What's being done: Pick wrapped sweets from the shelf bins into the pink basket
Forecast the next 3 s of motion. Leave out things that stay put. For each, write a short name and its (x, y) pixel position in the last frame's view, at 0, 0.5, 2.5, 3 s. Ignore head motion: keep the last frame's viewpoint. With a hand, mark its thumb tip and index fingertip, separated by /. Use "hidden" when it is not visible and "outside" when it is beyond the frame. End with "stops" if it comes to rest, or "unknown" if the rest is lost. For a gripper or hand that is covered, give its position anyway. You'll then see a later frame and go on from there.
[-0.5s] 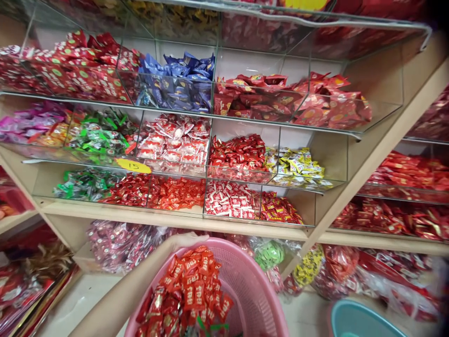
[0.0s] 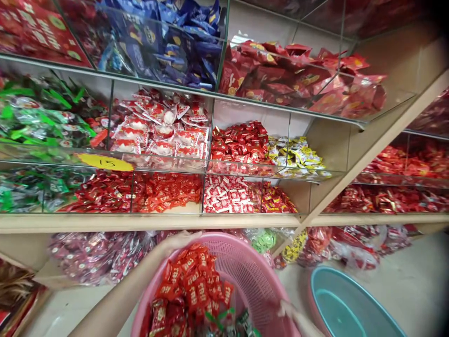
pink plastic basket: (214, 300) (227, 299) (229, 292) (228, 293)
left hand: (203, 235)/(200, 248) (212, 240)/(211, 252) (203, 249)/(205, 250) (203, 249)/(205, 249)

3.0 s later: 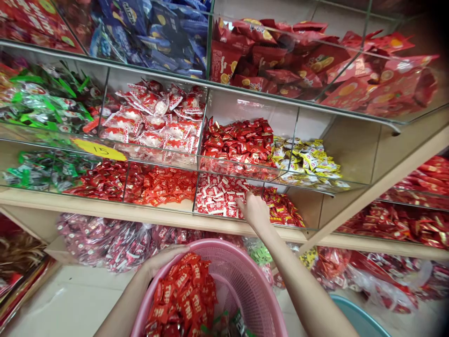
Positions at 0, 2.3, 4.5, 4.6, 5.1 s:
pink plastic basket: (209, 301) (198, 319) (215, 267) (217, 269) (214, 278)
red and white wrapped sweet: hidden (205, 279) (216, 254) (215, 255) (213, 257)
left hand: (190, 248)/(194, 249) (171, 254)/(179, 242) (202, 226)/(193, 231) (202, 226)/(192, 231) (200, 229)/(189, 233)
right hand: (241, 199)/(246, 200) (271, 315)/(265, 286) unknown

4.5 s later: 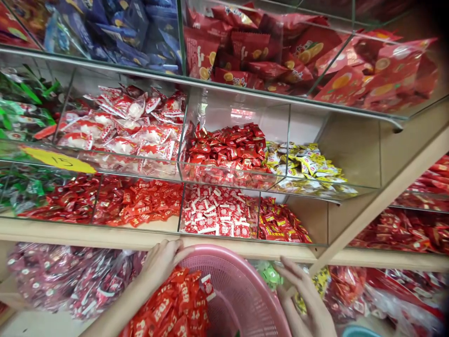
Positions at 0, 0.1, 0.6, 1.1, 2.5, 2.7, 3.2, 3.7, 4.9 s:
pink plastic basket: (207, 307) (209, 310) (205, 325) outside outside outside outside outside (189, 332)
red and white wrapped sweet: (208, 286) (207, 289) (205, 291) (204, 302) (202, 308) (202, 310) (193, 328) (195, 318) (189, 309)
red and white wrapped sweet: hidden hidden hidden (231, 211) (216, 301) (216, 304) (208, 320) (210, 313) (202, 301)
left hand: (191, 249)/(180, 256) (190, 250)/(179, 256) (187, 253)/(175, 260) (188, 259)/(176, 271) (183, 265)/(168, 280) (184, 265)/(165, 279) (173, 280)/(150, 292) unknown

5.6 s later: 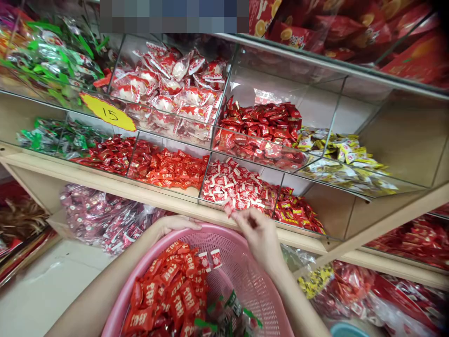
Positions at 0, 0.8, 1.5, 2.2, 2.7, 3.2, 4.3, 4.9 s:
red and white wrapped sweet: (229, 209) (211, 263) (211, 265) hidden hidden hidden hidden hidden
red and white wrapped sweet: hidden hidden (246, 206) (239, 207) (216, 254) (210, 253) hidden hidden
red and white wrapped sweet: hidden hidden hidden hidden hidden hidden (230, 215) (210, 248)
right hand: (233, 216)/(234, 225) (242, 211)/(242, 217) (246, 205)/(248, 215) (246, 214)/(245, 220) (223, 261)/(225, 264) (232, 216)/(229, 218) (241, 216)/(236, 217) (217, 240)/(214, 245)

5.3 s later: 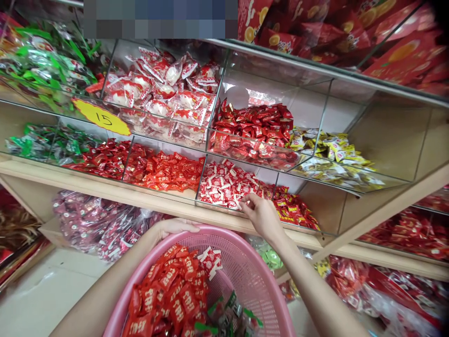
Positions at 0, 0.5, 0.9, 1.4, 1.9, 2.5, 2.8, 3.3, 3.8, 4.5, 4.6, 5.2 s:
red and white wrapped sweet: hidden (237, 201) (249, 199) (213, 237) (207, 251) (207, 254) hidden hidden hidden hidden hidden hidden
red and white wrapped sweet: hidden hidden hidden hidden hidden hidden hidden (238, 198) (239, 202) (226, 281) (226, 281) (226, 272)
right hand: (242, 204)/(240, 206) (238, 201)/(238, 202) (250, 199)/(249, 202) (223, 228)/(223, 237) (210, 242)/(211, 250) (228, 211)/(226, 216) (239, 202)/(239, 204) (237, 200)/(236, 202) (240, 204)/(235, 204) (237, 272)/(235, 282) (237, 272)/(235, 281) (242, 226)/(239, 231)

